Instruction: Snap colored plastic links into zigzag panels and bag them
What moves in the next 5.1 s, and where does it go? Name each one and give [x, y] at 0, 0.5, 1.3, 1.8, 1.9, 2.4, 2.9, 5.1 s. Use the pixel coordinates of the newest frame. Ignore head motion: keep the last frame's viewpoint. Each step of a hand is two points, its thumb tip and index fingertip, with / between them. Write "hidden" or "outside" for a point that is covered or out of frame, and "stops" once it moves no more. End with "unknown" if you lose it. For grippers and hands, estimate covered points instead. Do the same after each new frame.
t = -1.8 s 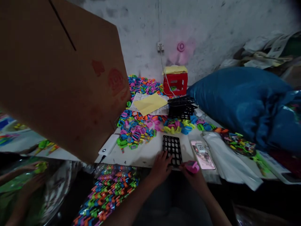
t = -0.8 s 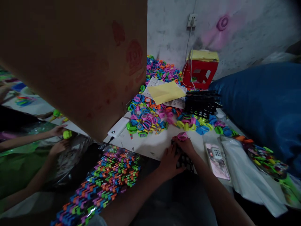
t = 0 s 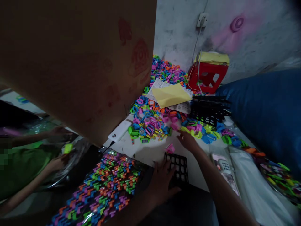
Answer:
black plastic grid panel: [176, 171] [175, 177] [176, 180] [175, 182] [174, 185] [164, 184] [169, 186] [168, 181]
pink plastic link: [170, 149] [169, 149] [170, 150] [167, 153] [167, 155] [160, 153] [162, 158] [166, 160]
pink plastic link: [176, 125] [187, 142] [179, 151] [174, 153] [173, 155] [165, 153] [168, 158] [173, 160]
green plastic link: hidden hidden hidden hidden [169, 133] [168, 132] [177, 141] [180, 161]
left hand: [180, 190]/[176, 167] [168, 155]/[168, 150] [169, 156]/[170, 154] [164, 158]/[166, 158] [162, 160]/[165, 160] [157, 160]/[160, 155] [166, 164]/[163, 162] [48, 153]/[47, 150]
right hand: [177, 138]/[175, 133] [177, 145]/[179, 147] [171, 156]/[172, 157] [169, 160]/[167, 159] [168, 162]/[166, 161] [168, 146]/[165, 142] [180, 152]/[180, 147] [169, 166]/[171, 167]

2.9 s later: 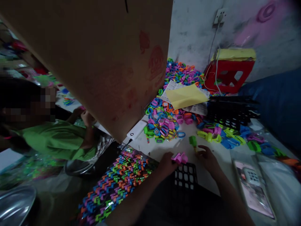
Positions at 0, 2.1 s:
green plastic link: [193, 141] [196, 162]
left hand: [181, 164]/[178, 161] [87, 142]/[86, 140]
right hand: [196, 153]/[197, 148] [185, 166]/[186, 167]

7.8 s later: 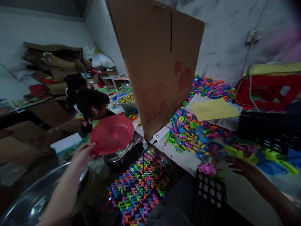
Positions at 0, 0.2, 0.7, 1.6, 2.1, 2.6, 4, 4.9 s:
black plastic grid panel: [211, 196] [211, 196] [211, 196] [209, 194] [208, 195] [209, 197] [200, 181] [201, 185]
green plastic link: [221, 174] [221, 174] [221, 174] [220, 171] [218, 170] hidden [202, 158] [204, 159]
blue plastic link: hidden hidden hidden [260, 173] [235, 182] [224, 170] [209, 157] [211, 157]
blue plastic link: hidden hidden hidden hidden hidden hidden [235, 164] [214, 162]
red plastic bowl: [112, 134] [126, 127] [138, 123] hidden hidden hidden hidden hidden
left hand: [97, 141]/[92, 145] [114, 134]/[111, 136] [137, 126]/[136, 126] [195, 171]/[197, 164] [200, 168]/[203, 162] [225, 175]/[229, 167] [212, 163]/[213, 155] [213, 166]/[215, 151]
right hand: [233, 161]/[227, 158] [236, 165]/[229, 162] [208, 151]/[213, 156] [234, 169]/[234, 173] [220, 176]/[220, 178] [217, 176]/[217, 178] [221, 164]/[220, 167] [210, 165]/[209, 166]

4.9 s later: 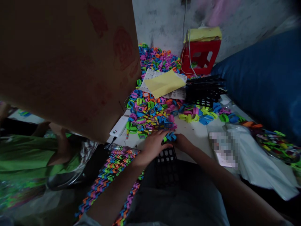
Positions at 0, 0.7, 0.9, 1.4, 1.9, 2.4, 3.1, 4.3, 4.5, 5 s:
green plastic link: [165, 139] [167, 142] [168, 141] [168, 142] [168, 141] [168, 142] [167, 142] [168, 143] stops
blue plastic link: [169, 137] [173, 141] [173, 141] stops
blue plastic link: [173, 137] [178, 141] stops
left hand: [171, 145]/[170, 130] [156, 145]/[159, 143] [156, 146]/[158, 144] [163, 147]/[161, 144] [166, 148]/[162, 143] [162, 147]/[160, 146] [166, 147]/[162, 145] stops
right hand: [170, 141]/[170, 143] [167, 147]/[170, 145] [167, 148]/[171, 147] [169, 148]/[171, 147] [169, 147]/[171, 146] [170, 148]/[172, 147] [169, 149]/[171, 149] [171, 147]/[172, 147] [171, 148]/[171, 147] [175, 148]/[175, 149]

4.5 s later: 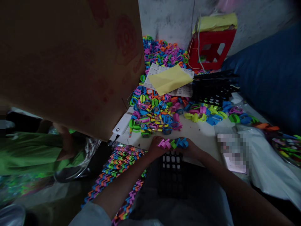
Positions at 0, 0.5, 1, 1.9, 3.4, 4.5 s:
black plastic grid panel: [171, 171] [172, 171] [170, 172] [171, 172] [181, 160] [191, 159]
pink plastic link: [162, 144] [162, 144] [163, 144] [159, 145] [179, 133] [184, 132]
pink plastic link: [167, 144] [168, 144] [168, 144] [166, 144] [184, 135] [190, 134]
green plastic link: [174, 144] [174, 144] [174, 145] [172, 144] [192, 137] [198, 134]
blue plastic link: [179, 143] [180, 143] [180, 143] [179, 144] [198, 138] [203, 135]
blue plastic link: [185, 143] [186, 144] [186, 144] [184, 143] [203, 140] [209, 135]
green plastic link: hidden hidden hidden [146, 134] [146, 134] [147, 140]
left hand: [170, 149]/[167, 145] [171, 149]/[166, 146] [170, 149]/[167, 146] [160, 148]/[161, 144] [159, 148]/[160, 142] [148, 141]/[149, 138]
right hand: [175, 149]/[175, 148] [179, 149]/[180, 150] [176, 148]/[177, 148] [175, 149]/[176, 148] [194, 146]/[195, 146] [171, 158]/[167, 150]

